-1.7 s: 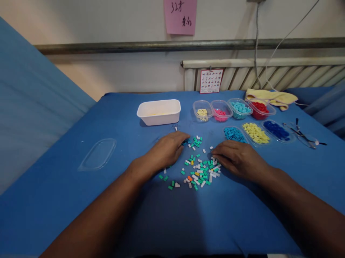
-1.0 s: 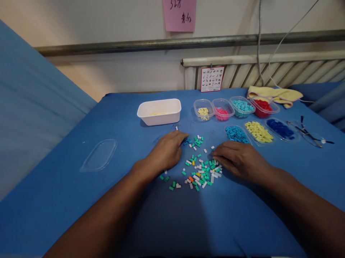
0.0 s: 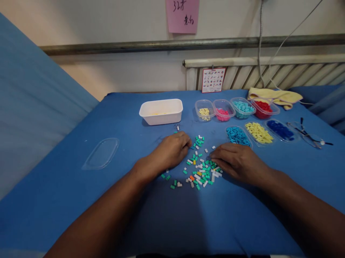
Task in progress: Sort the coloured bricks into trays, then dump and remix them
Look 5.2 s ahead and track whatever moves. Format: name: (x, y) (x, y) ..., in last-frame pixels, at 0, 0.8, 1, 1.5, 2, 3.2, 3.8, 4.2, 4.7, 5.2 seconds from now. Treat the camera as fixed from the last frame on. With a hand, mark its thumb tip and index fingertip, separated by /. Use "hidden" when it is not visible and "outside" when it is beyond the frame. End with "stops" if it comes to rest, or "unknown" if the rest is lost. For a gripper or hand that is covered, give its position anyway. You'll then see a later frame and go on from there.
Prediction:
left hand: (188, 147)/(191, 149) (208, 155)/(206, 153) (210, 155)/(210, 153) (184, 136)/(188, 135) (186, 140)/(191, 138) (193, 151)/(191, 148) (208, 160)/(206, 159) (214, 160)/(205, 156) (204, 150)/(201, 146) (178, 131)/(179, 129)
right hand: (213, 161)/(211, 160) (209, 156)/(207, 155) (215, 151)/(213, 150) (245, 139)/(240, 137) (243, 137)/(238, 133) (232, 145)/(227, 145) (209, 169)/(206, 162) (212, 162)/(207, 159) (234, 137)/(233, 134) (242, 128)/(238, 125)

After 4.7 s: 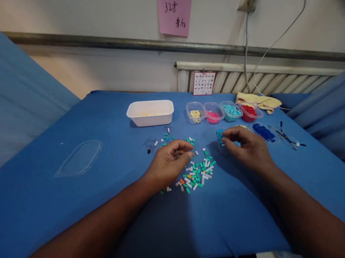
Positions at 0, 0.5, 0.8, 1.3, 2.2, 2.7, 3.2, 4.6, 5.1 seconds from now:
left hand: (194, 154)/(192, 150) (169, 134)/(169, 132) (163, 134)/(167, 133) (165, 141)/(168, 139) (167, 156)/(172, 157) (168, 158)/(167, 160) (205, 172)/(199, 175) (192, 161)/(195, 162) (191, 161)/(195, 162)
right hand: (224, 140)/(222, 137) (231, 131)/(227, 128) (232, 132)/(228, 129) (228, 136)/(224, 133) (214, 154)/(208, 153) (208, 165)/(203, 164) (200, 181)/(199, 178) (228, 132)/(224, 130) (227, 132)/(224, 129)

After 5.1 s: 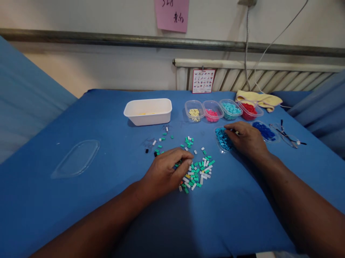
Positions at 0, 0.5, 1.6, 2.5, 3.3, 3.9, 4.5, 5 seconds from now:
pile of green and white bricks: (196, 172) (196, 172) (196, 172) (196, 172) (196, 172) (196, 172) (196, 172) (189, 178)
eyeglasses: (287, 135) (287, 135) hidden (284, 127) (292, 133) stops
left hand: (190, 161)/(193, 162) (180, 151)/(184, 151) (181, 150)/(183, 150) (180, 149)/(182, 148) (182, 150)/(183, 148) (180, 150)/(182, 149) (158, 134)/(160, 130) (179, 139)/(184, 135)
right hand: (226, 131)/(224, 128) (232, 130)/(227, 128) (258, 133)/(271, 127) (282, 131)/(291, 128) (238, 135)/(241, 120) (225, 137)/(232, 120) (220, 141)/(225, 126) (193, 157)/(191, 138)

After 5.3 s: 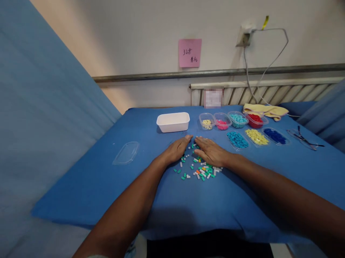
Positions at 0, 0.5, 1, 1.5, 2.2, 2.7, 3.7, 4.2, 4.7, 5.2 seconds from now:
clear plastic lid: (126, 153) (126, 153) (126, 153) (126, 153) (131, 152) (140, 149) (216, 140) stops
left hand: (190, 135)/(194, 136) (200, 145)/(205, 145) (198, 172)/(194, 152) (191, 180)/(190, 181) (137, 159)/(130, 145) (145, 142)/(141, 140) (164, 128)/(165, 126) (170, 134)/(172, 129) (177, 143)/(185, 139) (175, 145)/(186, 137)
right hand: (193, 152)/(192, 140) (195, 158)/(194, 145) (194, 153)/(194, 143) (206, 184)/(205, 177) (217, 158)/(216, 161) (215, 158)/(214, 163) (224, 148)/(220, 142) (220, 152)/(216, 152) stops

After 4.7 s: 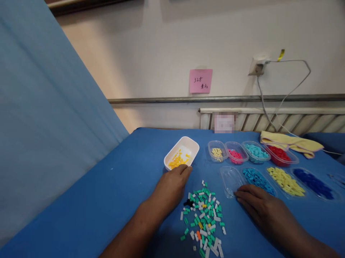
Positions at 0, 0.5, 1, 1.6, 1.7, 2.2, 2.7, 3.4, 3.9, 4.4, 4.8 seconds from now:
left hand: (184, 178)/(194, 173) (181, 181)/(194, 171) (175, 170)/(182, 161) (186, 169)/(189, 166) (187, 168)/(190, 164) (200, 180)/(203, 178) (202, 190)/(206, 190) (202, 195)/(212, 194) (201, 197)/(204, 199) (200, 191)/(201, 192) (200, 194)/(207, 191)
right hand: (240, 200)/(233, 196) (239, 198)/(232, 194) (241, 195)/(233, 193) (241, 196)/(232, 193) (240, 195)/(232, 192) (241, 201)/(233, 197) (213, 193)/(208, 195) (220, 194)/(210, 188) (211, 198)/(207, 196) (210, 194)/(207, 196) (211, 195)/(210, 197)

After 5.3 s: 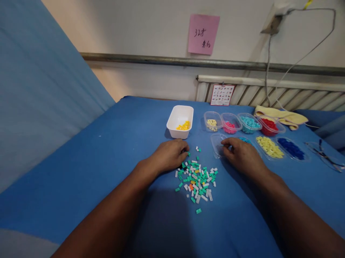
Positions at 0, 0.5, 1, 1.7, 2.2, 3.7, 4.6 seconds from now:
left hand: (185, 153)/(188, 153) (184, 140)/(184, 144) (184, 145)/(184, 148) (183, 149)/(185, 150) (183, 148)/(184, 151) (189, 157)/(191, 157) (193, 154)/(196, 150)
right hand: (225, 148)/(221, 144) (228, 146)/(223, 143) (200, 150)/(197, 150) (201, 158)/(195, 157) (215, 147)/(210, 145) (195, 158)/(191, 157) (195, 155)/(194, 151)

